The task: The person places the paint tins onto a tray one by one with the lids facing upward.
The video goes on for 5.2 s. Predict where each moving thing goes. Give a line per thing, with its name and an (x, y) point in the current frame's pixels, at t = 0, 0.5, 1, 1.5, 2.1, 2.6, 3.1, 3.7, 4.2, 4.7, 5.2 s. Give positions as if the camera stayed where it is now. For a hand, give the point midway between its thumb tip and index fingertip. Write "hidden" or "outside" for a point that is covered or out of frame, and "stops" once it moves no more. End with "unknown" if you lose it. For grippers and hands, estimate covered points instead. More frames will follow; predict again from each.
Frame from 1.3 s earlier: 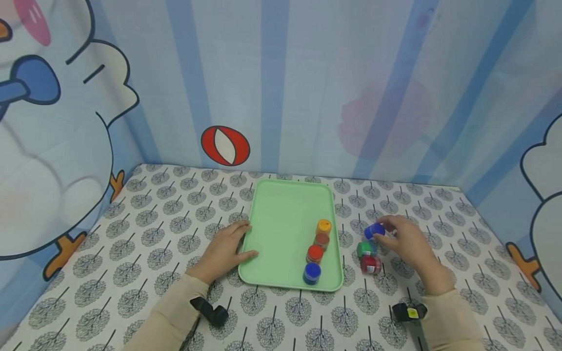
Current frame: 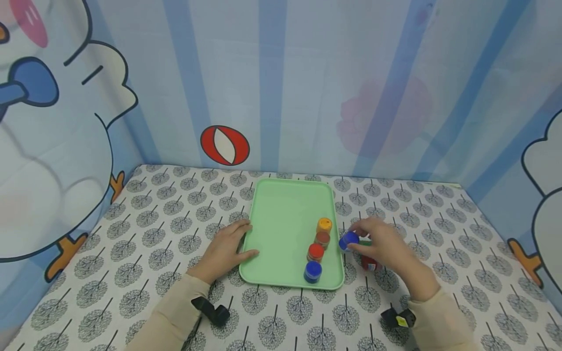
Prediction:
blue paint tin: (349, 241) (338, 247) (335, 252) stops
right hand: (343, 235) (333, 241) (329, 247) (326, 248) (326, 248) (328, 245) (340, 235) (354, 232) (360, 235) (363, 241) (361, 241)

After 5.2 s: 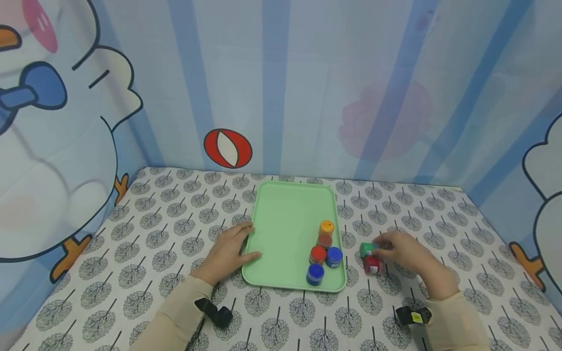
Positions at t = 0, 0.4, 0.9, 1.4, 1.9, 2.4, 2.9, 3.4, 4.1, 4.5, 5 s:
green paint tin: (369, 250) (369, 250) (370, 249) (371, 246) (362, 247) (349, 256) (341, 265) (339, 271) (335, 276) stops
right hand: (363, 244) (362, 243) (363, 245) (363, 240) (353, 241) (342, 251) (335, 258) (334, 265) (330, 270) stops

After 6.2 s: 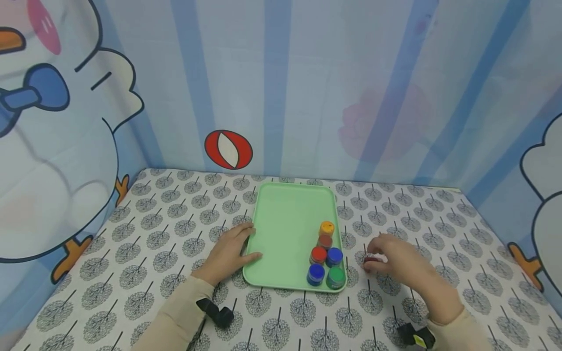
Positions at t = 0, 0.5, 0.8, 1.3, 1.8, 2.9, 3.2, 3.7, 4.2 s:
dark red paint tin: (373, 260) (373, 260) (373, 260) (373, 265) (374, 263) (363, 250) (356, 249) (346, 248) (333, 250)
right hand: (359, 256) (366, 258) (368, 260) (369, 263) (369, 262) (355, 246) (349, 243) (340, 243) (327, 244)

